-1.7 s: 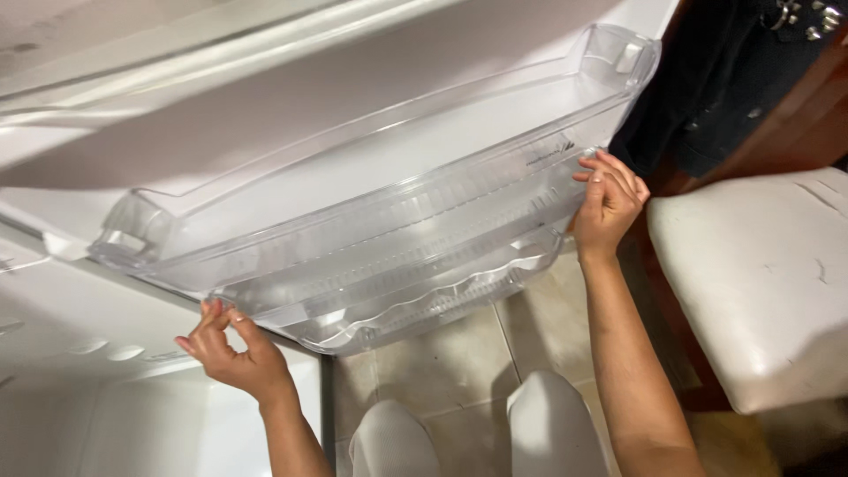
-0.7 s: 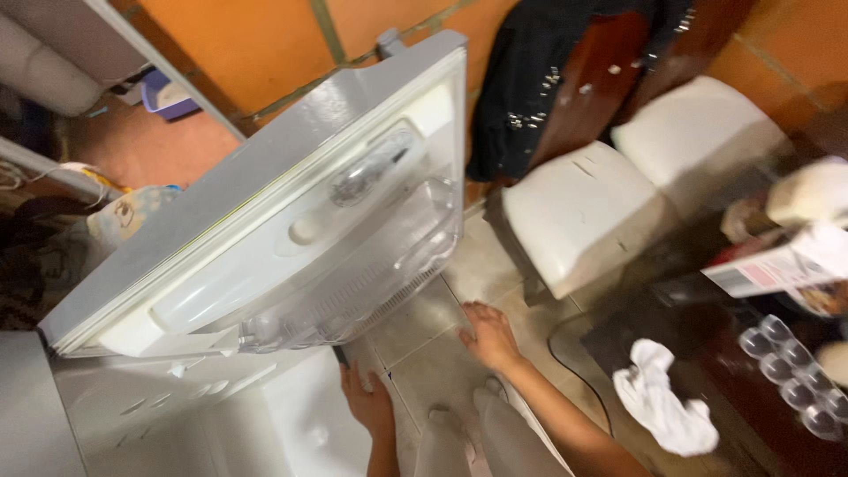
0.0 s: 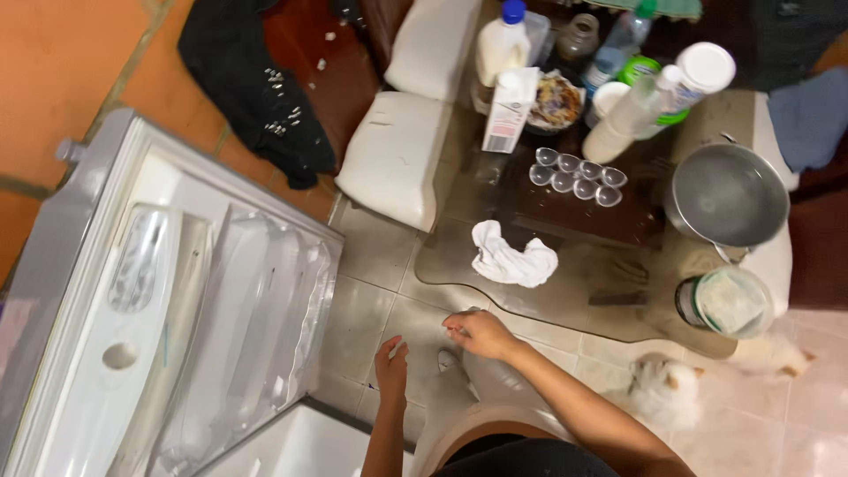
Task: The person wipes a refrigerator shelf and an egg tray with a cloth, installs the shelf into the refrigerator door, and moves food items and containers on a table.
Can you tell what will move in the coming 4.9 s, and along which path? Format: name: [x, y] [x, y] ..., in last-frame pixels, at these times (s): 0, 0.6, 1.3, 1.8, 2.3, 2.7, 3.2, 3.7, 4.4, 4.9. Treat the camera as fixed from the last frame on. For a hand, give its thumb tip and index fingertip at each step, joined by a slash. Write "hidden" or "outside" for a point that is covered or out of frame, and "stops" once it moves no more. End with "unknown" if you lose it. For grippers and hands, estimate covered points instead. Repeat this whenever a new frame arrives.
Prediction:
clear plastic egg tray: [576, 176] [576, 176] [554, 236] [482, 273] [455, 289] [465, 298] [449, 293] [459, 290] [453, 328] [459, 329]
white cloth: [511, 258] [511, 258] [511, 258] [491, 249] [469, 243] [440, 248] [450, 251] [469, 273] [455, 264] [445, 283]
left hand: [403, 345]/[402, 338] [491, 290]/[494, 286] [539, 244]/[529, 242] [453, 262]/[467, 235] [415, 273]/[445, 250] [443, 272]/[462, 266] [459, 274]/[405, 268] [453, 274]/[418, 256] [412, 312]/[451, 283] [415, 297]/[434, 253]
right hand: [447, 335]/[445, 327] [571, 228]/[578, 212] [569, 216]/[561, 222] [512, 264]/[503, 241] [500, 256]/[492, 227] [461, 228]/[457, 226] [463, 215]/[449, 217] [467, 226]/[451, 224] [471, 277]/[459, 257] [456, 298]/[442, 278]

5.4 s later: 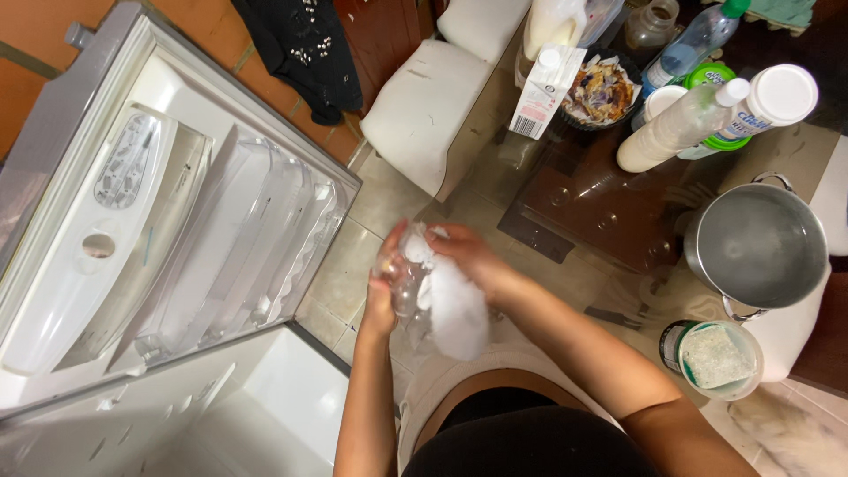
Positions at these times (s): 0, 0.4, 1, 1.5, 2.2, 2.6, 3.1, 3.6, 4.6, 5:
clear plastic egg tray: [411, 288] [404, 282] [394, 258] [403, 258] [414, 283] [393, 275] [409, 275] [391, 267] [376, 266] [376, 281]
white cloth: [448, 294] [389, 270] [404, 254] [432, 302] [431, 288] [440, 283] [436, 304] [407, 289] [448, 310] [434, 283]
left hand: [371, 282]/[421, 242] [330, 258]/[373, 212] [355, 253]/[374, 204] [349, 249]/[375, 197] [377, 250]/[397, 206] [319, 250]/[361, 201] [367, 262]/[393, 202] [324, 257]/[355, 208] [307, 278]/[327, 217] [297, 267]/[331, 220]
right hand: [425, 237]/[414, 245] [393, 309]/[380, 289] [405, 286]/[384, 281] [429, 278]/[412, 270] [426, 264]/[422, 272] [446, 273]/[434, 264] [427, 289]/[418, 294] [412, 338]/[406, 298] [447, 276]/[440, 268] [442, 305]/[438, 301]

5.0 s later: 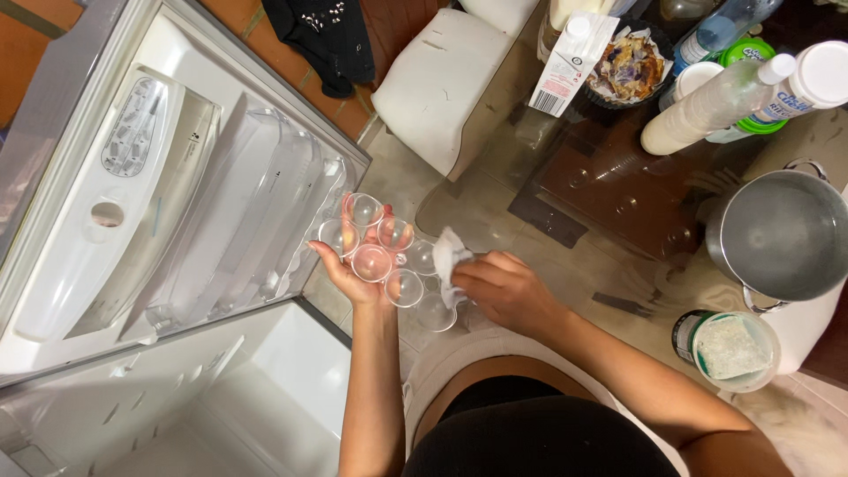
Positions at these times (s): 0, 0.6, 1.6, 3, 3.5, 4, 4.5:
clear plastic egg tray: [390, 261] [400, 254] [382, 246] [338, 327] [354, 322] [341, 314] [295, 292]
white cloth: [450, 265] [461, 303] [427, 305] [371, 299] [399, 255] [494, 214] [494, 214]
left hand: [309, 243]/[344, 196] [334, 250]/[356, 194] [315, 249]/[324, 194] [237, 315]/[288, 266] [248, 326]/[290, 267] [237, 358]/[250, 298] [193, 356]/[198, 322]
right hand: [458, 288]/[454, 284] [451, 272]/[442, 274] [426, 311]/[425, 301] [322, 305]/[325, 302] [370, 281]/[383, 266] [398, 274]/[403, 277] [307, 266]/[309, 271]

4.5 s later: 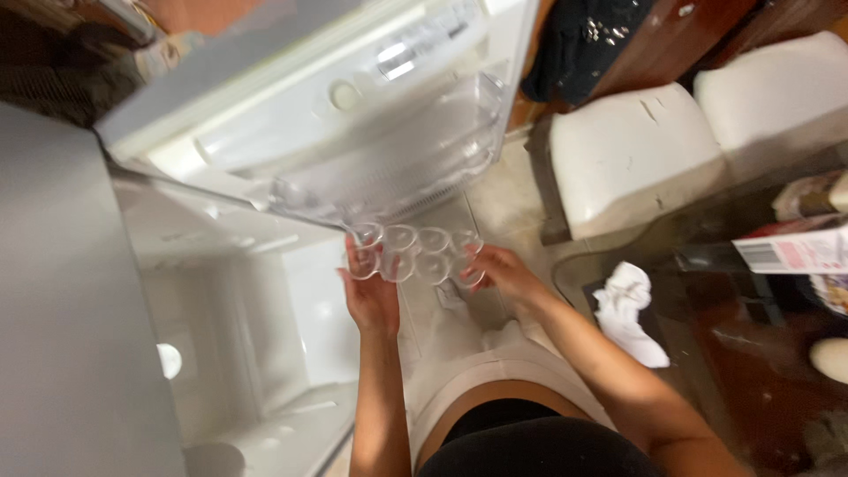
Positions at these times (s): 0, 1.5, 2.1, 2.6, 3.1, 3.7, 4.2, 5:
clear plastic egg tray: [415, 254] [392, 198] [392, 198] [392, 198] hidden hidden hidden hidden
gray refrigerator door: [351, 119] [351, 119] [351, 119] [351, 119] [357, 239] [317, 318] [304, 363] [320, 244]
left hand: [335, 269]/[347, 236] [352, 209]/[354, 192] [356, 256]/[350, 224] [444, 377]/[434, 341] [461, 464]/[446, 429] outside outside outside
right hand: [470, 255]/[463, 258] [461, 161]/[447, 135] [465, 229]/[459, 193] [555, 307]/[575, 283] [538, 341]/[536, 311] [369, 476]/[373, 465] outside outside

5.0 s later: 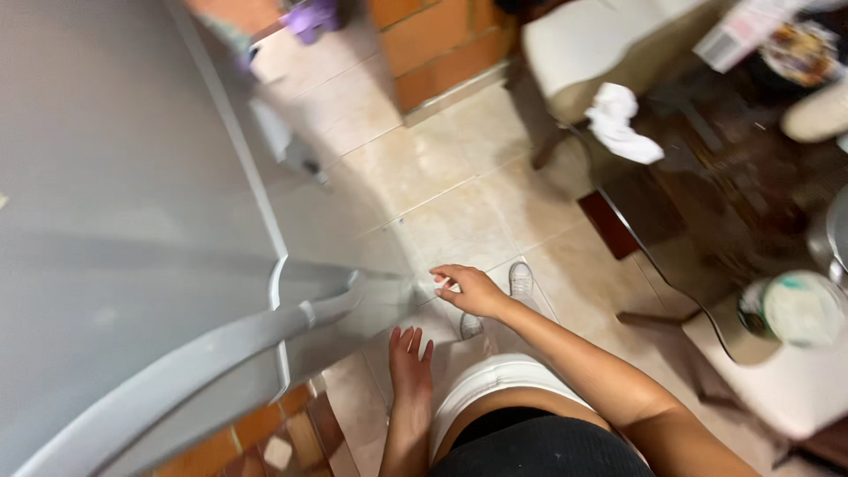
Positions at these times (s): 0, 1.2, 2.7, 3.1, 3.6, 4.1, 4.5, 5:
black bowl of food: [799, 54] [799, 54] outside outside outside outside outside outside
left hand: [409, 336]/[398, 328] [616, 218]/[618, 207] [720, 28]/[727, 7] outside outside outside outside outside
right hand: [437, 293]/[430, 273] [699, 247]/[694, 236] outside/[845, 47] outside outside/[846, 25] outside outside outside

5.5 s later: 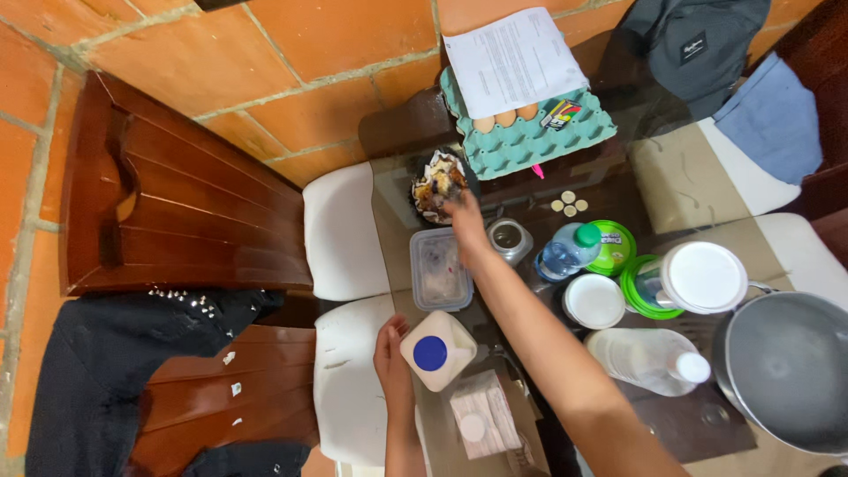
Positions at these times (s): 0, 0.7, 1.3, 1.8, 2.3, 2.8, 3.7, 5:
milk jug with blue cap: [439, 350] [451, 327] [454, 313] [454, 314] [426, 296] [418, 289] stops
white and pink milk carton: [484, 415] [489, 416] [485, 377] [512, 364] [484, 288] [471, 269] stops
left hand: [390, 331]/[400, 318] [472, 362]/[432, 327] [450, 349]/[422, 308] [483, 340]/[428, 327] [451, 320]/[402, 305] [448, 323]/[399, 313] outside outside
right hand: [447, 205]/[465, 193] [499, 448]/[511, 365] [527, 410]/[532, 351] [510, 400]/[540, 370] [477, 329]/[513, 303] [469, 321]/[504, 286] outside outside

